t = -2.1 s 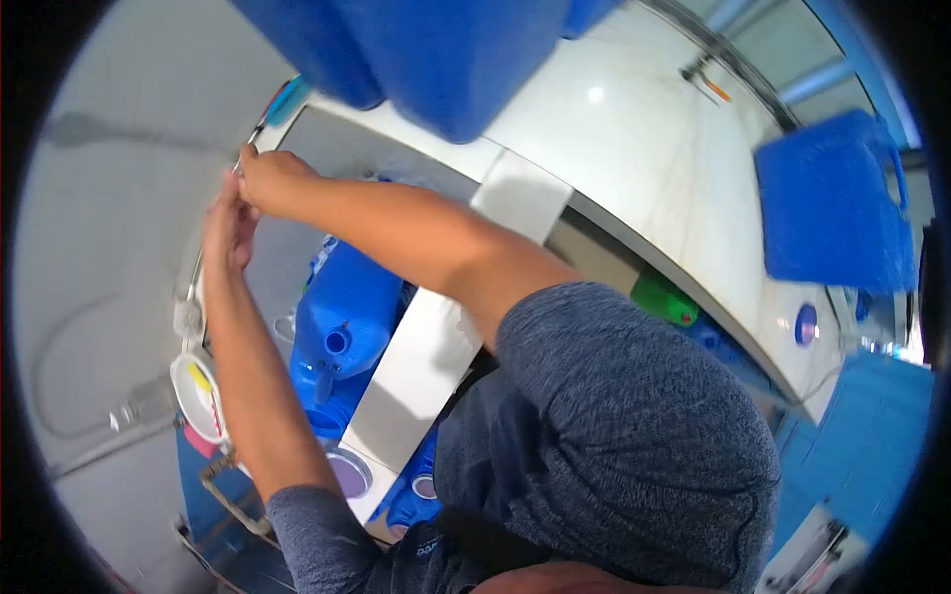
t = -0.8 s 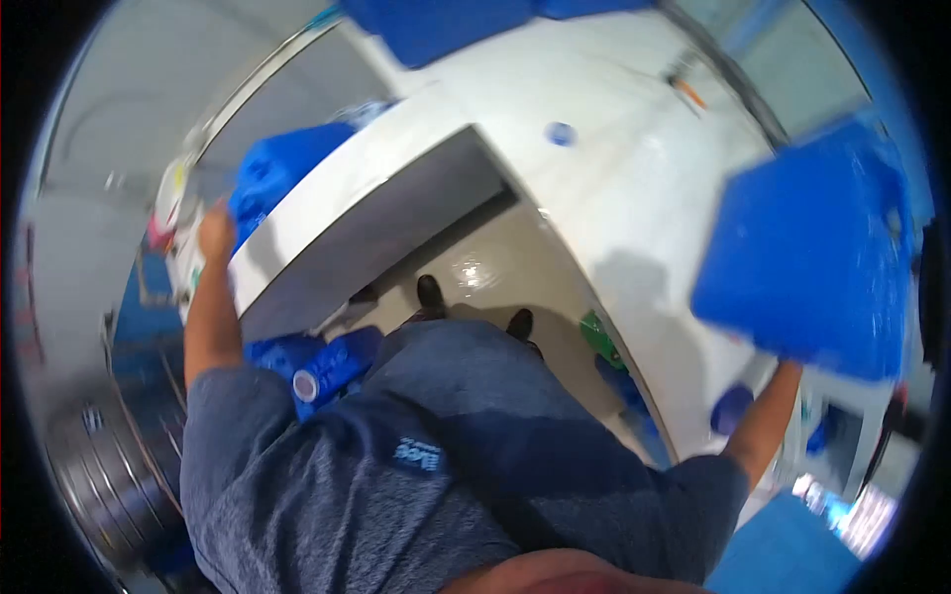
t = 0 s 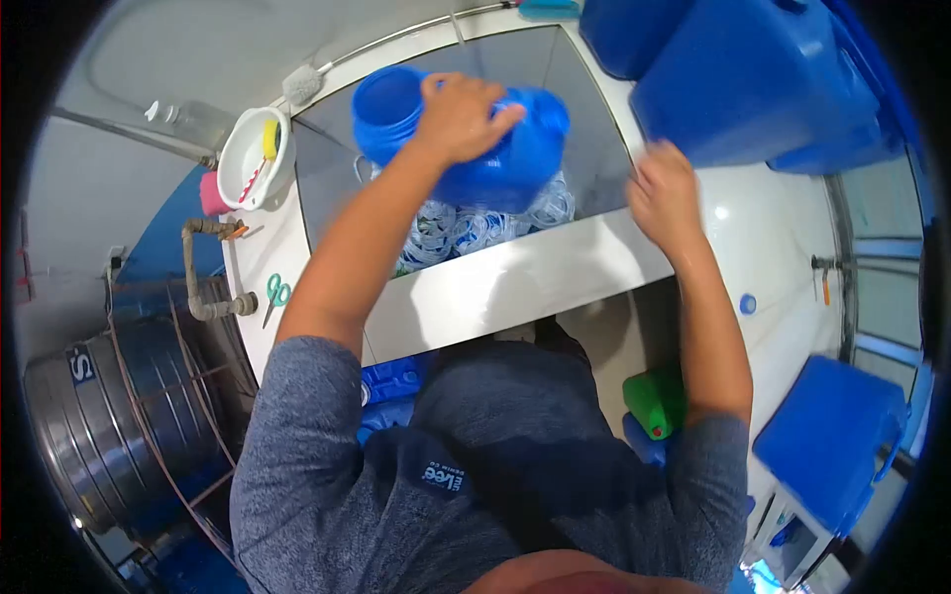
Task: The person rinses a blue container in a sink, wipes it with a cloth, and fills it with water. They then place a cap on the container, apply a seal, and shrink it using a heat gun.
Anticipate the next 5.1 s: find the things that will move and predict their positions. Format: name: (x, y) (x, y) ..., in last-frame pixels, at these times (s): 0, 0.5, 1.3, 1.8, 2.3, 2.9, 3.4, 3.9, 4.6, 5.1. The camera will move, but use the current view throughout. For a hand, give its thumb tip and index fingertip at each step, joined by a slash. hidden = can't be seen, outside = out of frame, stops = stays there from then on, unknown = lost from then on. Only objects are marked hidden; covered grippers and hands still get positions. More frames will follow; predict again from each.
blue plastic water container: (478, 146) (476, 120) (473, 127) (464, 122) (443, 129) (413, 88) (285, 91) (337, 79) (384, 105) (339, 114)
left hand: (507, 105)/(491, 93) (468, 120)/(446, 92) (511, 147)/(469, 100) (511, 143)/(471, 95) (429, 142)/(414, 105) (308, 197)/(316, 194) (247, 230)/(285, 204) (256, 211)/(285, 195) (231, 231)/(252, 195) (314, 204)/(199, 132)
right hand: (633, 181)/(640, 179) (454, 37)/(467, 37) (451, 31)/(451, 46) (467, 2)/(470, 7) (407, 99)/(435, 93) (394, 3)/outside outside outside (491, 111)/(471, 115) (557, 101)/(554, 107)

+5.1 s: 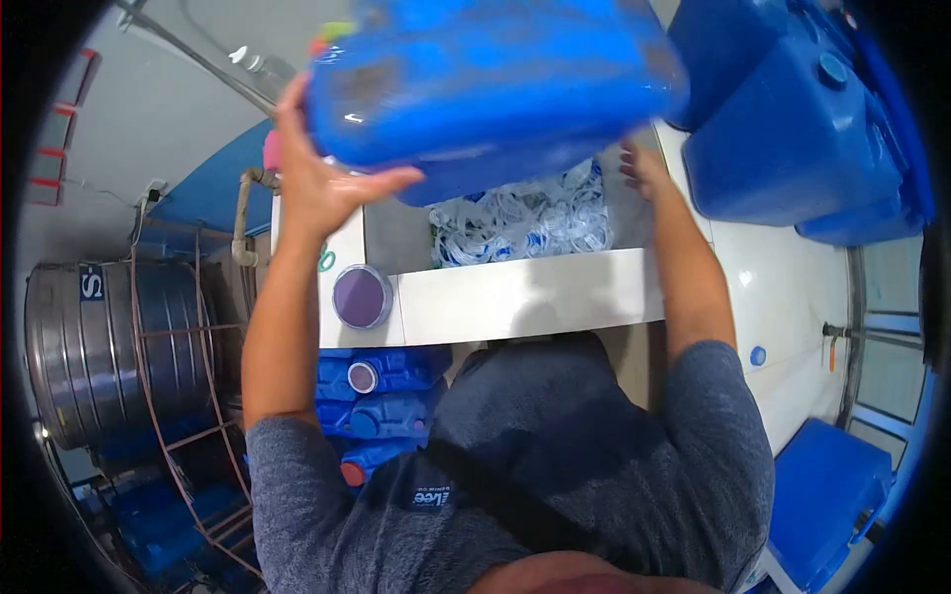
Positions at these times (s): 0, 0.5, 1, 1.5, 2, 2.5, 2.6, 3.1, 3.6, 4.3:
blue plastic water container: (490, 97) (558, 152) (493, 90) (532, 125) (537, 147) (466, 120) (461, 112) (505, 131) (517, 139) (533, 147)
left hand: (415, 170)/(323, 75) (497, 200)/(489, 92) (337, 150)/(331, 119) (411, 185)/(450, 192) (507, 112)/(497, 110) (409, 10)/(429, 10) outside outside (499, 41)/(505, 37) (527, 145)/(549, 120)
right hand: (618, 138)/(613, 143) (658, 137)/(642, 153) (632, 155)/(596, 169) (649, 154)/(636, 169) (527, 188)/(542, 183) (589, 214)/(596, 171) (599, 216)/(604, 178) (625, 214)/(625, 194) (632, 150)/(632, 131) (525, 32)/(529, 31)

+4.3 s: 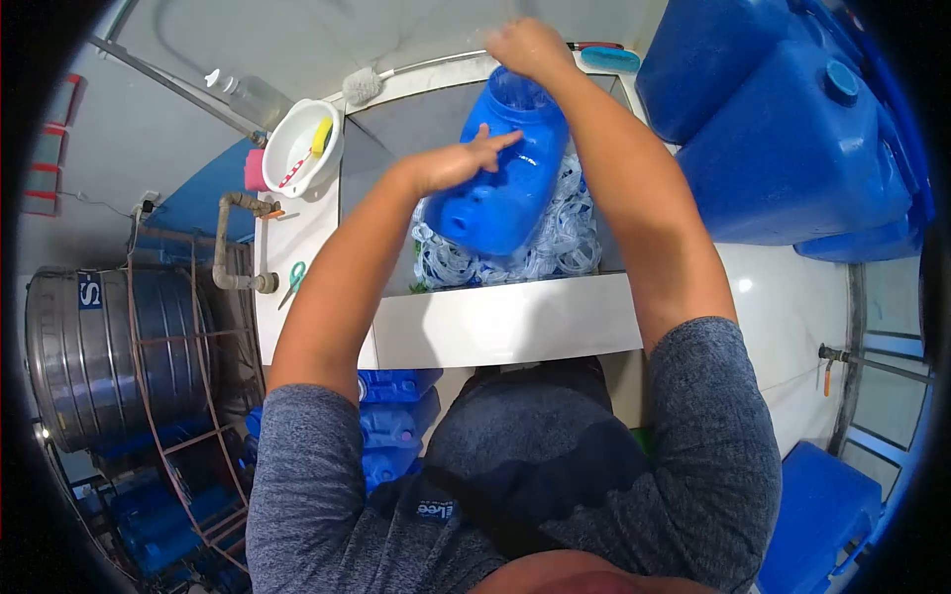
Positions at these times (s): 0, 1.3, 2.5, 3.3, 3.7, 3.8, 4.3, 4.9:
blue plastic water container: (502, 171) (504, 153) (494, 163) (536, 174) (513, 165) (504, 162) (438, 146) (393, 119)
left hand: (494, 170)/(521, 140) (536, 163)/(506, 123) (542, 135)/(530, 106) (550, 98)/(524, 88) (495, 138)/(491, 106) (480, 141)/(470, 108) (337, 217)/(351, 218) (290, 214)/(328, 211)
right hand: (495, 44)/(501, 42) (484, 81)/(490, 88) (473, 58)/(471, 57) (666, 315)/(680, 281) (596, 255)/(597, 209) (549, 190)/(543, 146) (440, 56)/(433, 42) outside

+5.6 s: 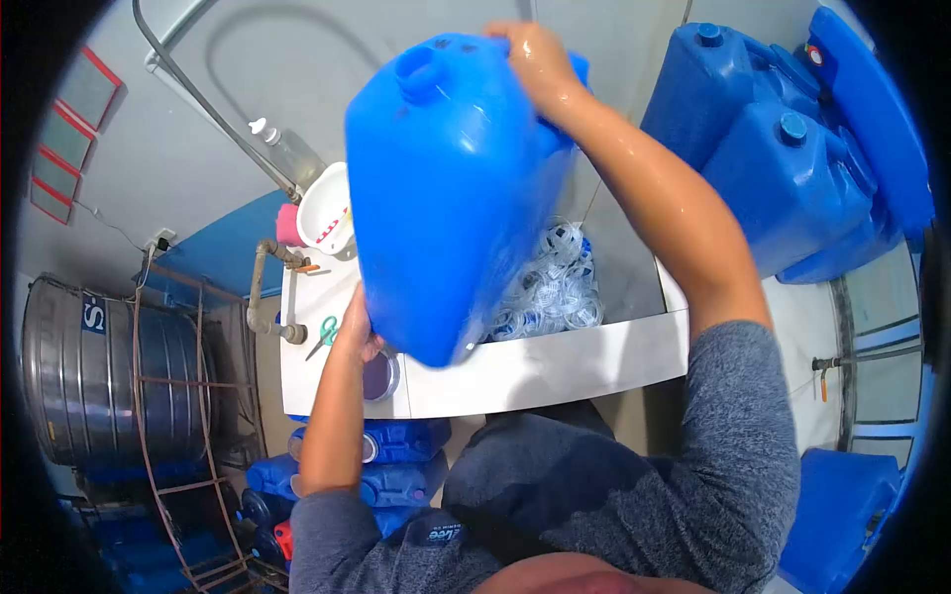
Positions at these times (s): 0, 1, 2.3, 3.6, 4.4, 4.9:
blue plastic water container: (453, 193) (456, 179) (434, 188) (565, 260) (564, 262) (570, 280)
left hand: (376, 267)/(405, 273) (374, 252)/(402, 252) (268, 257)/(305, 226) (344, 253)/(345, 257) (309, 257)/(311, 261) (294, 235)/(302, 232)
right hand: (468, 50)/(485, 51) (477, 40)/(486, 48) (518, 204)/(512, 197) (591, 274)/(623, 252) (590, 276)/(625, 256) (607, 332)/(638, 304)

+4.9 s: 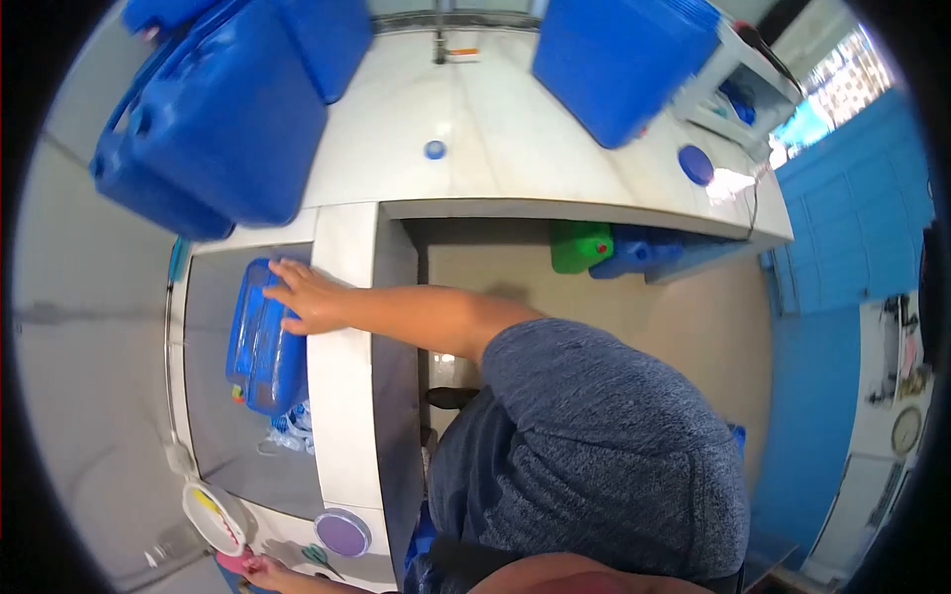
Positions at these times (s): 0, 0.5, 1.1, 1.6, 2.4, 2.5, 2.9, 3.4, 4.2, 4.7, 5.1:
blue plastic water container: (621, 59) (621, 59) (621, 59) (623, 43) (784, 69) (784, 69) (784, 69) (784, 69) (784, 69) (784, 69) (717, 46)
pink cloth: hidden hidden hidden hidden hidden hidden (782, 69) (835, 91) (785, 133) (753, 89) (705, 16)
left hand: (235, 560)/(234, 552) (241, 453)/(233, 448) outside outside (590, 138)/(567, 139) (595, 179)/(572, 180) (658, 183)/(638, 172) (816, 91)/(797, 60) (789, 100)/(784, 92) (718, 34)/(698, 9) (664, 4)/outside
right hand: (291, 324)/(274, 287) (636, 335)/(632, 325) (693, 332)/(692, 332) (733, 239)/(729, 233) (707, 173)/(710, 153) (735, 159)/(734, 145) (801, 77)/(802, 84) (858, 84)/(852, 77) (785, 124)/(779, 116) (751, 105)/(745, 75) (707, 20)/(691, 10)

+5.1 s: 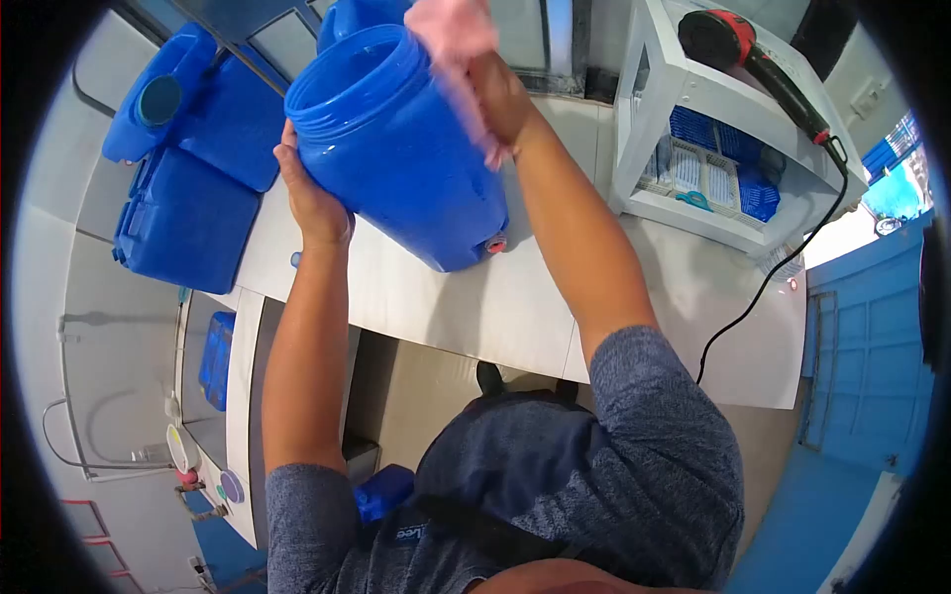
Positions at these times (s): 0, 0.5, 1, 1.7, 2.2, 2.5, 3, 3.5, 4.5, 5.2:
blue plastic water container: (404, 148) (405, 127) (396, 126) (392, 137) (415, 157) (415, 157) (415, 157) (415, 157) (415, 153) (398, 139)
pink cloth: (458, 52) (463, 52) (492, 113) (471, 176) (412, 266) (436, 214) (414, 164) (495, 267) (339, 140) (323, 82)
left hand: (272, 147)/(307, 107) (266, 156)/(305, 119) (274, 155)/(309, 116) (269, 150)/(306, 107) (203, 211)/(242, 181) (215, 281)/(247, 254) (229, 336)/(257, 310) (281, 289)/(311, 269) (356, 121)/(333, 89) (359, 99)/(374, 55)
right hand: (433, 71)/(425, 58) (444, 83)/(435, 60) (471, 108)/(461, 86) (432, 184)/(421, 153) (393, 275)/(397, 266) (393, 256)/(397, 247) (407, 197)/(377, 174) (454, 262)/(485, 207) (419, 139)/(457, 76) (439, 140)/(470, 75)

